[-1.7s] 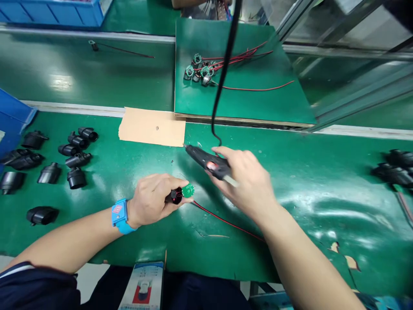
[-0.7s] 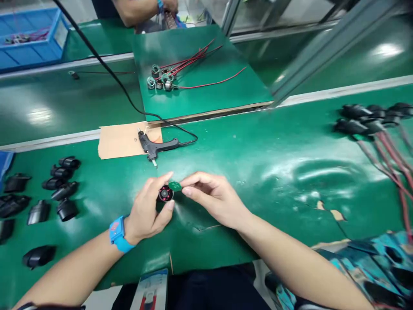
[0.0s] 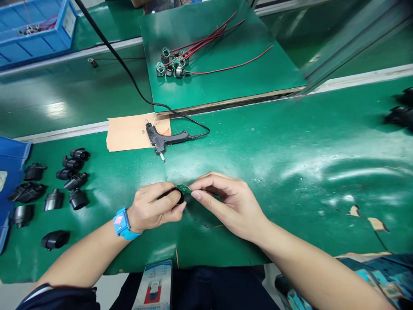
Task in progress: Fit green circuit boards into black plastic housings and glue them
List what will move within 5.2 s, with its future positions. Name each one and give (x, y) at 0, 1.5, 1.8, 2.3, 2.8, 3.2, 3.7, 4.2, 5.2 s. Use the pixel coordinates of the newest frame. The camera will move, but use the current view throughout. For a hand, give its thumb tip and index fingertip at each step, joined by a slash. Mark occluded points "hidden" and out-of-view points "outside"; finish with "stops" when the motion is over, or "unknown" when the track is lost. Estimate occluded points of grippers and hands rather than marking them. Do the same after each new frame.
black plastic housing: (177, 195) (179, 184) (176, 184) (182, 182) (188, 186) (187, 180) (177, 180) (177, 184) (247, 149)
green circuit board with coil and red wire: (183, 189) (182, 186) (180, 188) (184, 184) (190, 187) (188, 180) (177, 181) (179, 187) (257, 152)
left hand: (184, 201)/(181, 197) (184, 185)/(188, 178) (182, 188)/(185, 178) (192, 195)/(193, 169) (188, 194)/(194, 176) (194, 192)/(194, 172) (183, 182)/(185, 172) (185, 189)/(173, 167) (95, 153)/(93, 143)
right hand: (193, 192)/(189, 191) (196, 194)/(187, 186) (190, 197)/(184, 192) (197, 189)/(190, 185) (194, 189)/(197, 196) (197, 188)/(194, 187) (197, 193)/(196, 198) (185, 200)/(186, 180) (280, 157)/(282, 150)

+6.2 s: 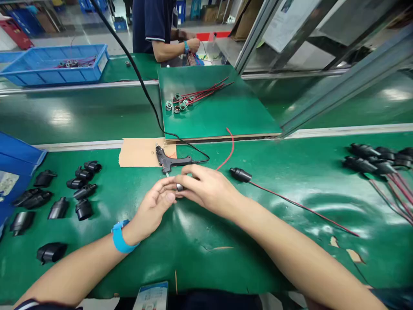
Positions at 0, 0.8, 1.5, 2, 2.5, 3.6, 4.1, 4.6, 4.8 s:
black plastic housing: (92, 166) (92, 166) (92, 166) (110, 166) (173, 214) (182, 219) stops
green circuit board with coil and red wire: (179, 186) (189, 194) (193, 205) (206, 198) (209, 197) (191, 208) (192, 211) (190, 205) (190, 208)
left hand: (175, 193)/(177, 179) (179, 214)/(173, 198) (172, 223)/(168, 188) (117, 171)/(115, 162) (188, 229)/(163, 213) (182, 228)/(191, 217) (182, 227)/(190, 212) (183, 222)/(188, 211) (183, 223)/(187, 212)
right hand: (179, 190)/(174, 181) (193, 199)/(190, 194) (191, 217)/(191, 211) (199, 210)/(201, 201) (199, 210)/(202, 200) (198, 219)/(188, 201) (202, 213)/(190, 210) (189, 219)/(181, 195) (187, 221)/(180, 196)

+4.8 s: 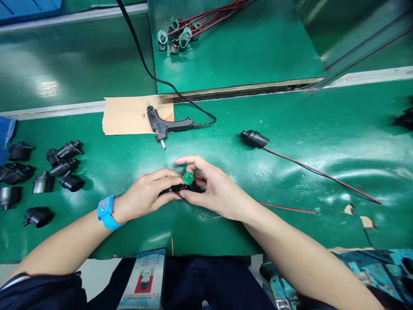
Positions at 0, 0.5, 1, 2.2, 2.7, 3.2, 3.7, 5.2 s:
black hot glue gun: (163, 126) (163, 126) (163, 126) (163, 126) (163, 126) (171, 124) (254, 177) (191, 164)
black plastic housing: (177, 188) (175, 181) (172, 186) (157, 188) (145, 189) (126, 180) (133, 183) (134, 196)
green circuit board with coil and red wire: (188, 178) (185, 168) (178, 175) (172, 178) (163, 179) (150, 169) (155, 171) (156, 181)
left hand: (179, 195)/(185, 183) (177, 191)/(184, 176) (177, 193)/(177, 186) (173, 191)/(167, 172) (165, 188)/(158, 176) (154, 177)/(145, 165) (160, 179)/(150, 170) (160, 188)/(153, 181)
right hand: (183, 193)/(176, 166) (184, 178)/(183, 164) (178, 182)/(187, 185) (175, 189)/(179, 191) (179, 154)/(172, 147) (183, 137)/(172, 114) (209, 180)/(229, 147) (198, 158)/(195, 146)

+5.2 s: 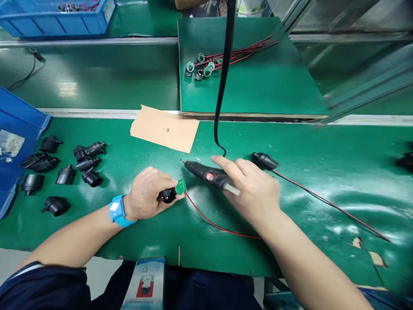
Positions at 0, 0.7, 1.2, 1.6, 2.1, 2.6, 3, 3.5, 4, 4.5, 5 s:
black hot glue gun: (210, 176) (183, 139) stops
black plastic housing: (167, 195) (169, 196) (185, 186) (185, 185) (183, 182) (179, 184) (180, 185) (182, 186) (181, 188) (182, 186) (183, 189)
green circuit board with coil and red wire: (181, 186) (183, 190) (198, 183) (195, 185) (189, 183) (177, 186) (178, 186) (182, 185) (178, 187) (183, 184) (186, 188)
left hand: (182, 192)/(178, 185) (185, 196)/(181, 185) (185, 194)/(194, 172) (189, 196)/(192, 177) (189, 191)/(195, 177) (184, 192)/(192, 183) (186, 193)/(195, 184) (187, 189)/(196, 187) (188, 194)/(194, 189) (186, 192)/(190, 175) (187, 202)/(196, 188)
right hand: (215, 171)/(213, 160) (191, 191)/(181, 189) (203, 186)/(197, 183) (204, 194)/(195, 191) (199, 195)/(192, 189) (196, 191)/(197, 194) (196, 193)/(189, 185) (196, 193)/(189, 189) (195, 197)/(196, 201) (192, 196)/(187, 188) (190, 195)/(190, 198)

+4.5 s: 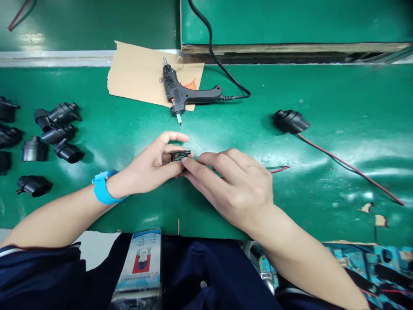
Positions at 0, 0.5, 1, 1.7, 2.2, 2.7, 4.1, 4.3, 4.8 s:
black plastic housing: (181, 158) (182, 161) (220, 159) (301, 138) (303, 137) stops
green circuit board with coil and red wire: (182, 157) (184, 161) (223, 161) hidden hidden (307, 149) stops
black plastic housing: (34, 185) (34, 185) (34, 185) (34, 185) (34, 185) (34, 185) hidden hidden (82, 154)
green circuit board with coil and red wire: hidden hidden hidden hidden outside (250, 133) (268, 155) (281, 151) (286, 143)
left hand: (186, 165)/(191, 143) (187, 175)/(198, 159) (238, 175)/(242, 154) outside outside (229, 147)/(241, 131) (29, 162)/outside (23, 143)/(20, 109) (92, 165)/(96, 148)
right hand: (193, 170)/(188, 160) (191, 168)/(191, 171) (271, 184)/(259, 176) (293, 141)/(295, 143) (296, 139)/(287, 133) (264, 133)/(262, 108) (242, 169)/(240, 147) (249, 167)/(248, 145) (264, 159)/(253, 137)

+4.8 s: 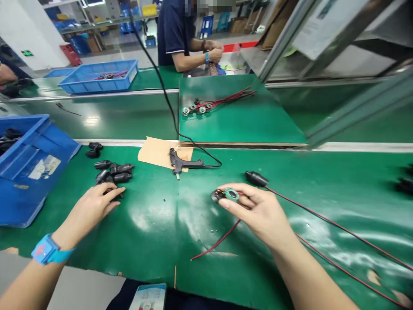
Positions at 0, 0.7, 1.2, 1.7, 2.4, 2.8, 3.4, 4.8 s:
black plastic housing: (116, 193) (202, 206) (196, 200) (191, 198) (202, 202) (201, 204) (199, 204) (167, 202)
green circuit board with coil and red wire: (230, 195) (232, 188) (227, 194) (207, 209) (207, 204) (206, 205) (206, 209) (181, 200)
left hand: (120, 202)/(124, 190) (200, 218)/(200, 203) (204, 219)/(194, 202) (202, 219)/(201, 203) (202, 218)/(203, 204) (202, 217)/(201, 207) (196, 212)/(202, 208) (182, 205)/(180, 195)
right hand: (218, 202)/(217, 191) (223, 194)/(222, 185) (214, 200)/(216, 190) (199, 214)/(197, 201) (214, 203)/(213, 205) (207, 211)/(202, 199) (201, 215)/(202, 197) (187, 213)/(186, 209)

